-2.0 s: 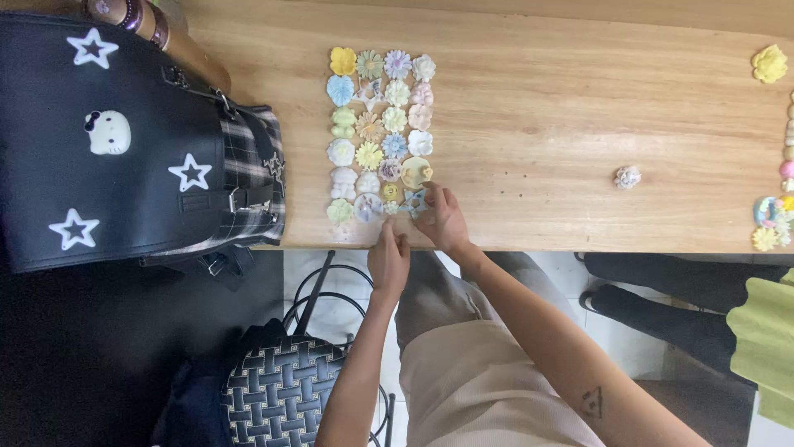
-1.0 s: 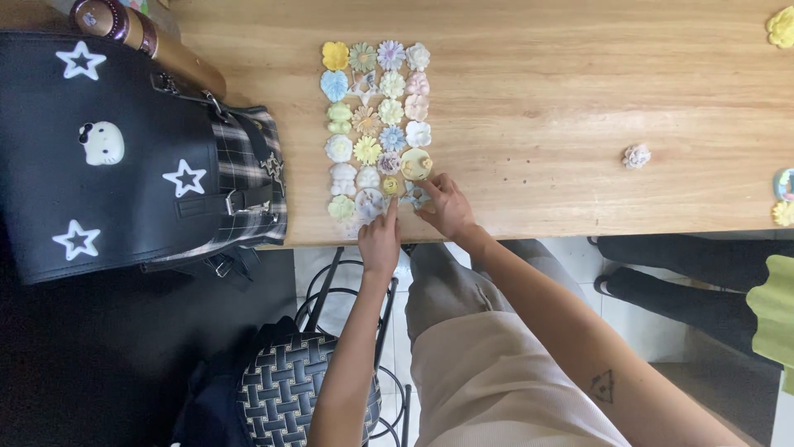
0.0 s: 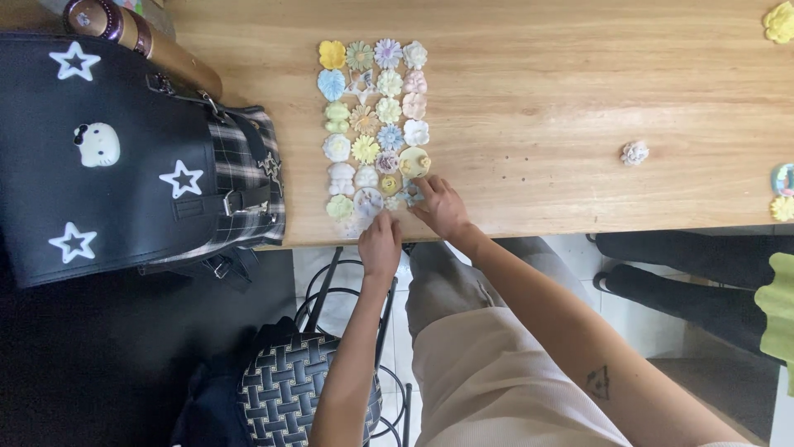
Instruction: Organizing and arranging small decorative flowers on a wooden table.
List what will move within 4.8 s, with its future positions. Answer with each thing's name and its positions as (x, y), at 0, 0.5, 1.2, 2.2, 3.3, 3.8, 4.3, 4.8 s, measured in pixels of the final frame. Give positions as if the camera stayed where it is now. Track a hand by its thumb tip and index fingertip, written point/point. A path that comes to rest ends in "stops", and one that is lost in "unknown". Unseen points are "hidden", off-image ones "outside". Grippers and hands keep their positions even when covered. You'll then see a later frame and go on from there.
tiny cream flower: (392, 204) (394, 204) (390, 200) (399, 214) hidden hidden (429, 226) (440, 225)
lilac and white marbled rose: (634, 153) (634, 153) (634, 153) (630, 144) (365, 233) (359, 218) (383, 211) (383, 211)
left hand: (395, 223)/(387, 215) (405, 221)/(397, 221) (411, 236)/(402, 233) (408, 227)/(388, 211) (432, 245)/(420, 244) (409, 236)/(374, 227) (412, 222)/(380, 219) (422, 227)/(393, 220)
right hand: (413, 211)/(414, 181) (417, 210)/(423, 170) (448, 222)/(460, 187) (595, 171)/(624, 136) (374, 237)/(359, 209) (367, 226)/(369, 206) (445, 232)/(449, 203) (443, 236)/(444, 211)

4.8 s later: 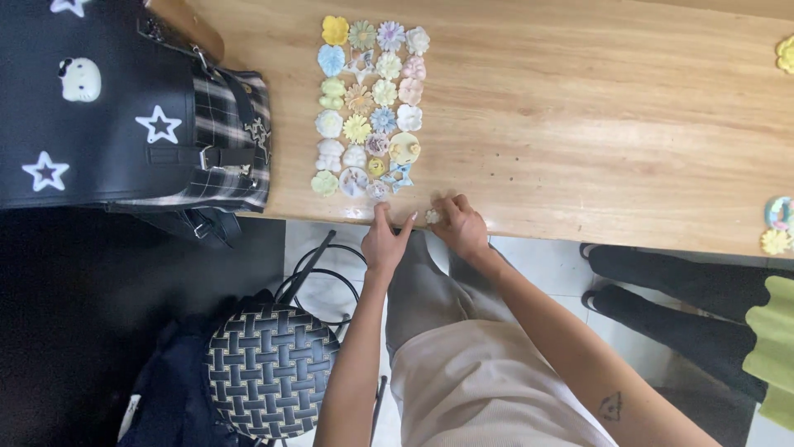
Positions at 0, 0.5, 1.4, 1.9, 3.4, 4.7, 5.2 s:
tiny cream flower: (432, 216) (428, 214) (403, 200) (400, 193) stops
left hand: (413, 216)/(387, 206) (400, 216)/(378, 212) (393, 226)/(376, 212) (392, 230)/(375, 222) (711, 271)/(695, 273) (645, 267)/(633, 271) (615, 276)/(605, 278)
right hand: (435, 228)/(438, 203) (427, 222)/(437, 205) (406, 208)/(422, 190) (406, 216)/(423, 193) outside outside outside

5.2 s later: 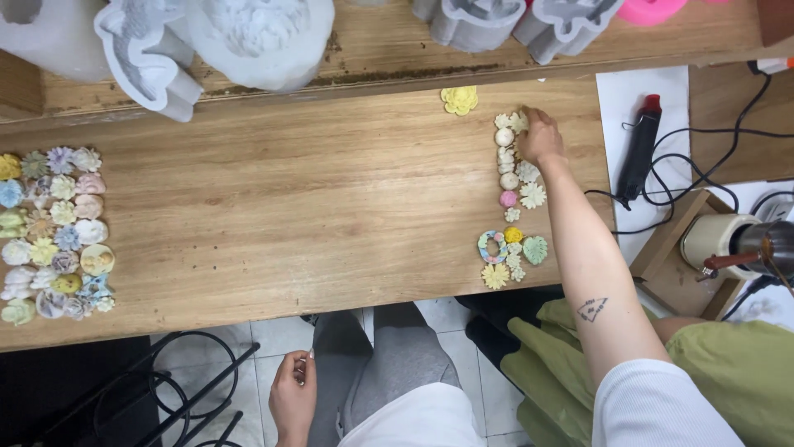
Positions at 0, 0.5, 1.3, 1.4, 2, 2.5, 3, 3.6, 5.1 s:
pale cream daisy: (519, 120) (522, 123) (514, 121) (518, 122) (530, 123) (556, 131) (340, 202) (116, 216) (99, 192)
left hand: (311, 357)/(307, 359) (316, 351)/(312, 353) (317, 364)/(312, 366) (316, 365)/(312, 367) (312, 366)/(307, 368) (309, 343)/(306, 347) (233, 335)/(228, 337) (130, 389)/(132, 390) (168, 355)/(170, 353)
right hand: (527, 129)/(526, 103) (524, 125)/(525, 105) (522, 126)/(517, 104) (525, 129)/(519, 109) (520, 131)/(541, 106) (576, 132)/(556, 125) (355, 196)/(341, 185) (111, 206)/(131, 198) (270, 313)/(277, 293)

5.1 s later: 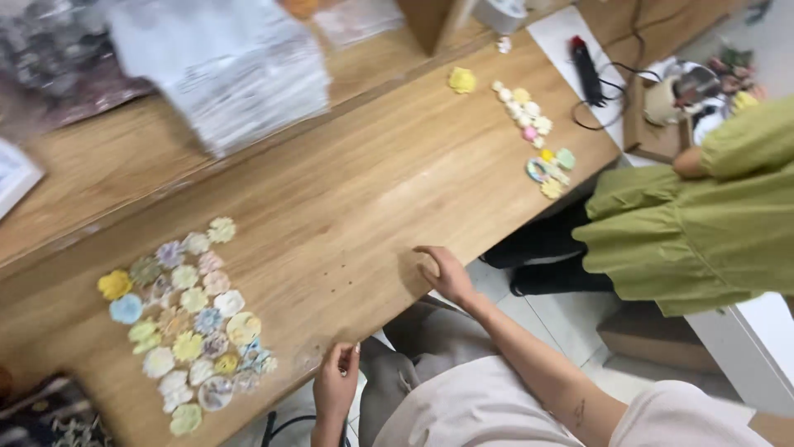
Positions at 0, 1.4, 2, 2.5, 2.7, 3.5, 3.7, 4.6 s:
ivory white daisy: (542, 125) (542, 125) (542, 125) (542, 125) (542, 125) (536, 134) (478, 173) (265, 289)
mint green leaf ornament: (566, 159) (554, 171) (554, 204) (520, 243) (512, 263) (477, 304) (450, 328) (339, 434)
left hand: (356, 349)/(352, 352) (524, 266)/(518, 264) (513, 215)/(511, 210) (496, 242)/(501, 235) (486, 264)/(491, 257) (456, 309)/(462, 293) (429, 332)/(435, 316) (322, 442)/(330, 414)
right hand: (420, 268)/(418, 249) (546, 180)/(548, 162) (547, 220)/(546, 182) (551, 164)/(550, 146) (545, 141)/(550, 119) (528, 138)/(553, 117) (475, 177)/(491, 149) (264, 299)/(252, 264)

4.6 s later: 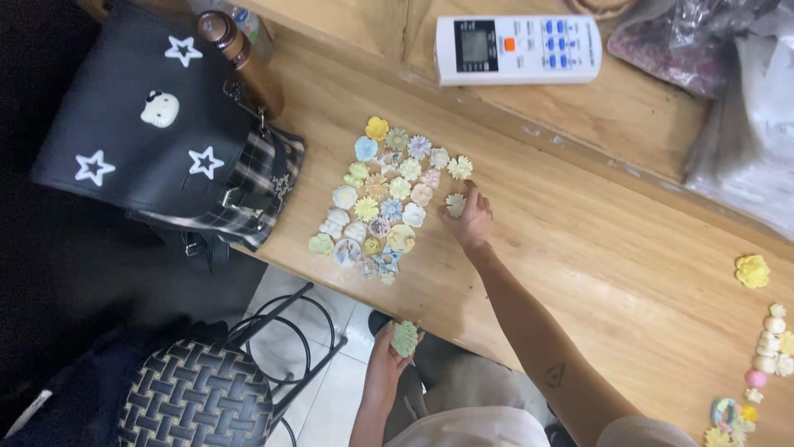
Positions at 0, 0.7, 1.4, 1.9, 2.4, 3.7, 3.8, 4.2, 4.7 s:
ivory white daisy: (455, 204) (449, 188) (449, 176) stops
mint green leaf ornament: (404, 338) (416, 303) (418, 296) (437, 256) (443, 207) (435, 202) (435, 203) (437, 203) (446, 210)
left hand: (388, 328)/(403, 321) (401, 295)/(411, 292) (401, 286)/(420, 285) (413, 244)/(426, 248) (401, 253)/(419, 258) (398, 284)/(415, 291) (399, 283)/(415, 290) stops
right hand: (443, 209)/(468, 181) (449, 202)/(471, 176) (456, 202)/(470, 187) (440, 276)/(441, 231) (442, 225)/(446, 188) (435, 221)/(432, 185) (433, 222)/(431, 185) (432, 223)/(435, 185) (449, 225)/(448, 195)

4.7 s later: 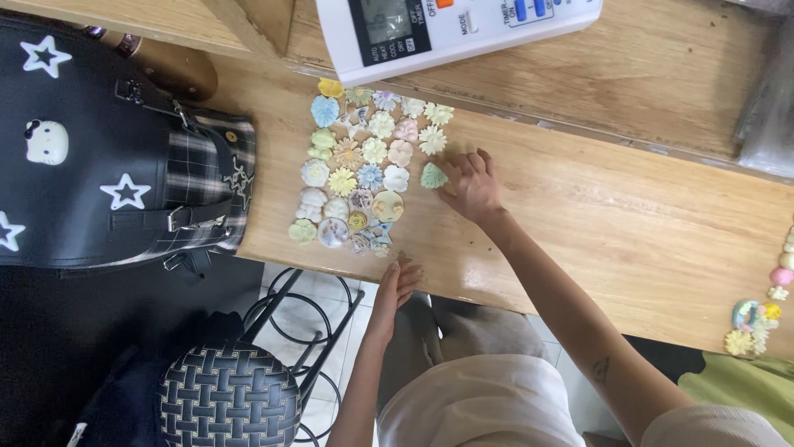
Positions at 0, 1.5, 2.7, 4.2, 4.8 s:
mint green leaf ornament: (433, 176) (425, 167) (432, 152) stops
pale yellow daisy: (738, 341) (738, 341) (738, 341) (679, 324) (682, 337)
left hand: (394, 265)/(412, 265) (395, 272)/(405, 270) (464, 285)/(467, 285) (599, 339)/(588, 335) (632, 311)/(632, 310)
right hand: (439, 190)/(435, 156) (431, 177)/(436, 140) (621, 330)/(653, 317) (675, 317)/(705, 330) (671, 344)/(716, 325)

